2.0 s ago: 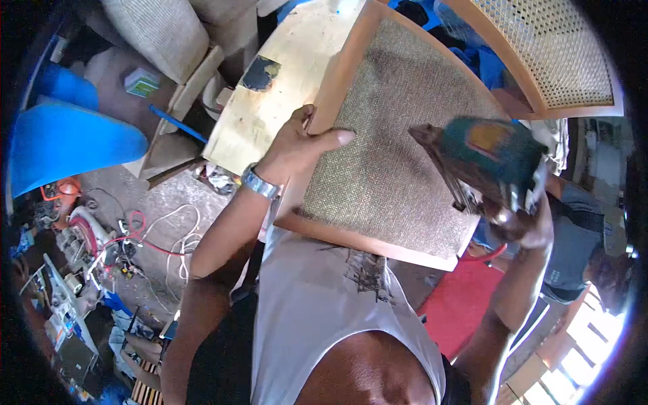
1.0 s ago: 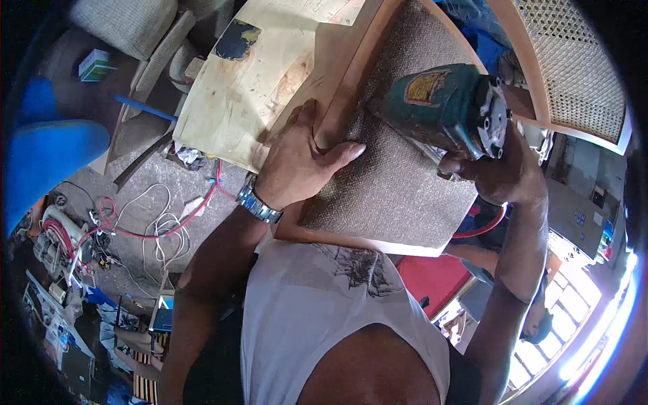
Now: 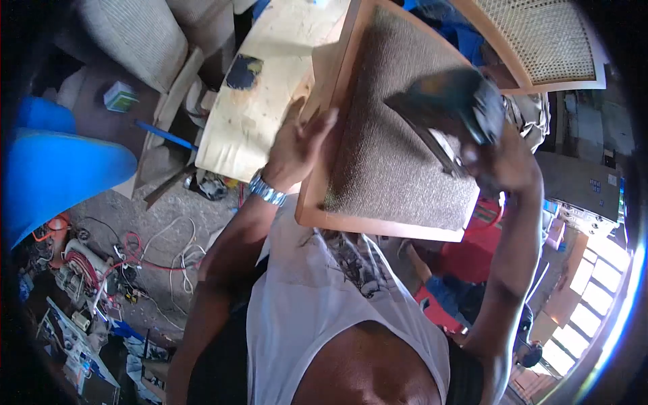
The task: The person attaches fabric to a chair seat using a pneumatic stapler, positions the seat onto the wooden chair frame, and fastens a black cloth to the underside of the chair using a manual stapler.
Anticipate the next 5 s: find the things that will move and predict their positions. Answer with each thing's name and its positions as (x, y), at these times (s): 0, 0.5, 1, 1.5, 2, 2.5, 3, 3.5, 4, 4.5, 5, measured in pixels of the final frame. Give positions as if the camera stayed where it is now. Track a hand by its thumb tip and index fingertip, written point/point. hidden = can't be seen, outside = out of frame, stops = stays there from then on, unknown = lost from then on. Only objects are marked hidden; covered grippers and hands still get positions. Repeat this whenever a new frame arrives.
wooden chair with cane back and fabric seat: (395, 127) (435, 143) (440, 166) (446, 177) (435, 150) (409, 142) (424, 126) (392, 110) (390, 107) (448, 134) (418, 130)
teal pneumatic stapler: (454, 113) (469, 292) (436, 290) (464, 292) (440, 304) (429, 302) (459, 214) (430, 147) (436, 164) stops
left hand: (330, 117)/(312, 103) (415, 128)/(433, 96) (430, 179)/(450, 135) (404, 219)/(438, 191) (435, 159)/(443, 114) (466, 77)/(449, 51) (461, 74)/(454, 54) (361, 154)/(330, 125) (343, 148)/(303, 131) (431, 139)/(437, 105) (413, 38)/(412, 19)
right hand: (462, 157)/(466, 125) (464, 299)/(460, 300) (435, 293)/(430, 297) (467, 318)/(458, 299) (432, 324)/(425, 317) (425, 310)/(421, 312) (447, 220)/(458, 204) (410, 155)/(422, 139) (503, 132)/(504, 123) (466, 83)/(465, 66) (483, 113)/(491, 103)

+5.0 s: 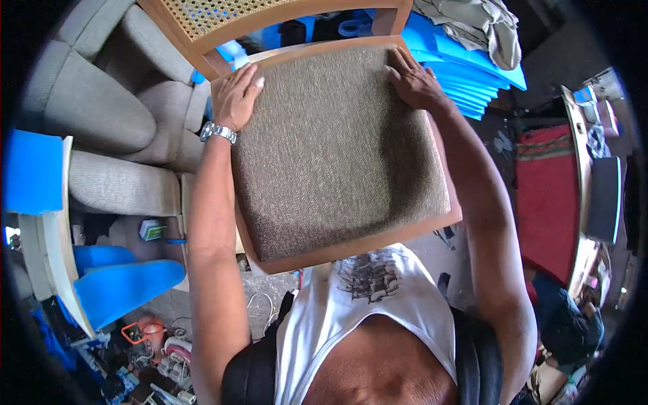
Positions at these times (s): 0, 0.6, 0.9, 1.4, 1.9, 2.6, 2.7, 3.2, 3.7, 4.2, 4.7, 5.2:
wooden chair with cane back and fabric seat: (334, 142) (326, 152) (323, 153) (352, 153) (361, 175) (369, 185) (367, 185) (369, 166) (371, 161) (363, 137) (359, 130) (350, 126)
left hand: (259, 82)/(253, 66) (259, 81)/(253, 64) (260, 81)/(253, 65) (278, 220)/(277, 190) (310, 232)/(284, 199) (417, 227)/(407, 183) (421, 220)/(413, 168) (419, 241)/(431, 210) (418, 128)/(401, 89) (373, 51)/(358, 36) (361, 38)/(349, 27) (383, 58)/(377, 48)
right hand: (388, 69)/(395, 49) (385, 87)/(400, 61) (425, 162)/(439, 138) (280, 254)/(267, 209) (395, 229)/(380, 200) (455, 182)/(451, 166) (447, 182)/(444, 176) (452, 178)/(447, 169) (455, 185)/(452, 169) (415, 225)/(444, 195) (371, 79)/(411, 63) (379, 65)/(379, 44)

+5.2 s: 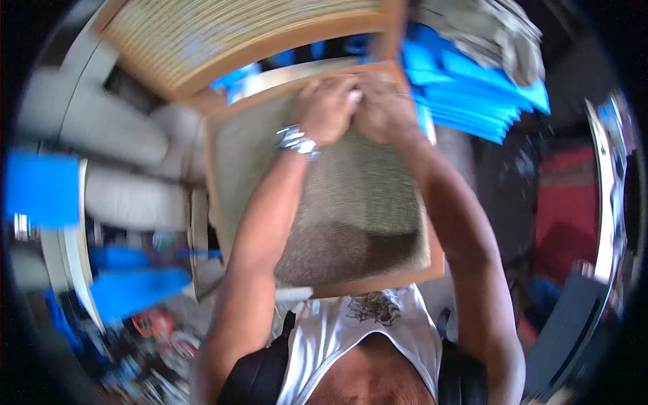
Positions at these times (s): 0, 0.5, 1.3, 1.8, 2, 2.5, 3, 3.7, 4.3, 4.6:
wooden chair with cane back and fabric seat: (324, 172) (306, 178) (274, 181) (269, 181) (273, 178) (274, 179) (270, 179) (272, 176) (265, 196) (265, 203)
left hand: (358, 95)/(355, 82) (213, 150)/(207, 136) (209, 169)/(204, 156) (209, 168)/(205, 156) (210, 167)/(205, 154) (210, 168)/(205, 154) (210, 168)/(204, 155) (211, 166)/(206, 155) (213, 167)/(211, 158) (209, 168)/(206, 159)
right hand: (358, 102)/(362, 75) (359, 96)/(372, 68) (217, 141)/(222, 123) (223, 127)/(229, 119) (227, 125)/(232, 114) (221, 105)/(234, 98) (239, 116)/(238, 111) (236, 115)/(233, 109) (220, 130)/(229, 119) (226, 125)/(231, 117)

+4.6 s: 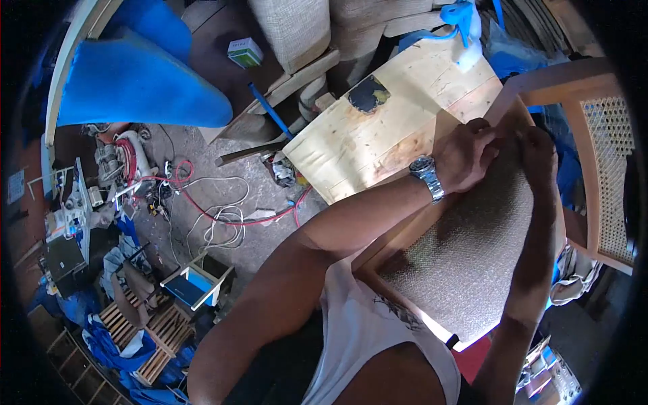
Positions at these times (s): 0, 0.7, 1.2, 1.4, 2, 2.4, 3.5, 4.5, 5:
wooden chair with cane back and fabric seat: (476, 233) (506, 251) (466, 213) (460, 184) (469, 196) (468, 204) (501, 267) (477, 253) (478, 250)
left hand: (496, 154)/(496, 136) (524, 133)/(532, 116) (515, 119)/(527, 115) (507, 116)/(518, 110) (526, 182)/(529, 160) (515, 166)/(515, 152) (435, 236)/(443, 221) (378, 266)/(395, 231) (381, 268)/(397, 234)
right hand: (519, 133)/(525, 134) (437, 281)/(463, 255) outside (451, 367)/(451, 362) (449, 290)/(441, 288) (456, 268)/(452, 270) (520, 344)/(525, 333) (415, 344)/(405, 341) (423, 285)/(453, 264)

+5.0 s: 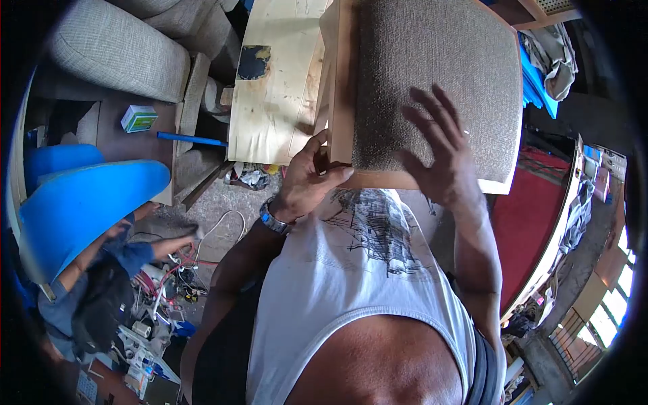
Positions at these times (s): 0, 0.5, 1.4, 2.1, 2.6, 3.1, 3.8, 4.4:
wooden chair with cane back and fabric seat: (430, 86) (434, 77) (436, 56) (432, 55) (428, 63) (449, 89) (439, 72) (448, 69)
left hand: (350, 169)/(340, 131) (348, 167)/(341, 132) (379, 96)/(353, 54) (381, 96)/(356, 57) (383, 67)/(355, 30) outside outside outside
right hand: (398, 151)/(404, 107) (370, 168)/(366, 104) outside outside (505, 52)/(510, 47) (490, 195)/(485, 195) (455, 164)/(449, 164) (466, 139)/(467, 136)

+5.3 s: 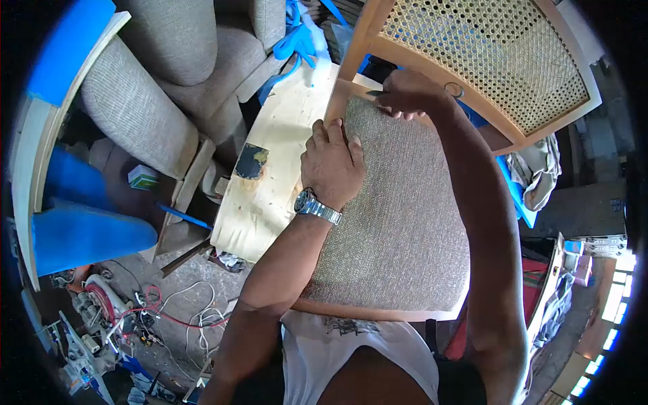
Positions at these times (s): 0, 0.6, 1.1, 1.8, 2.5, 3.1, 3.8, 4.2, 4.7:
wooden chair with cane back and fabric seat: (395, 192) (394, 187) (396, 189) (412, 204) (474, 239) (412, 210) (400, 208) (406, 229) (455, 222)
metal scissors: (410, 93) (399, 85) (402, 115) (512, 267) (398, 266) hidden hidden hidden (417, 331)
left hand: (353, 141)/(334, 121) (354, 138)/(335, 119) (353, 142)/(334, 120) (362, 122)/(346, 104) (465, 262)/(481, 231) (297, 261)/(283, 230) (291, 270)/(306, 254) (277, 271)/(294, 260) (253, 216)/(260, 186)
right hand: (379, 100)/(393, 110) (368, 99)/(384, 106) (374, 101)/(381, 109) (506, 264)/(500, 271) (395, 272)/(397, 268) (437, 277)/(424, 264) (471, 305)/(465, 285) (480, 307)/(483, 293) (533, 268)/(524, 249)

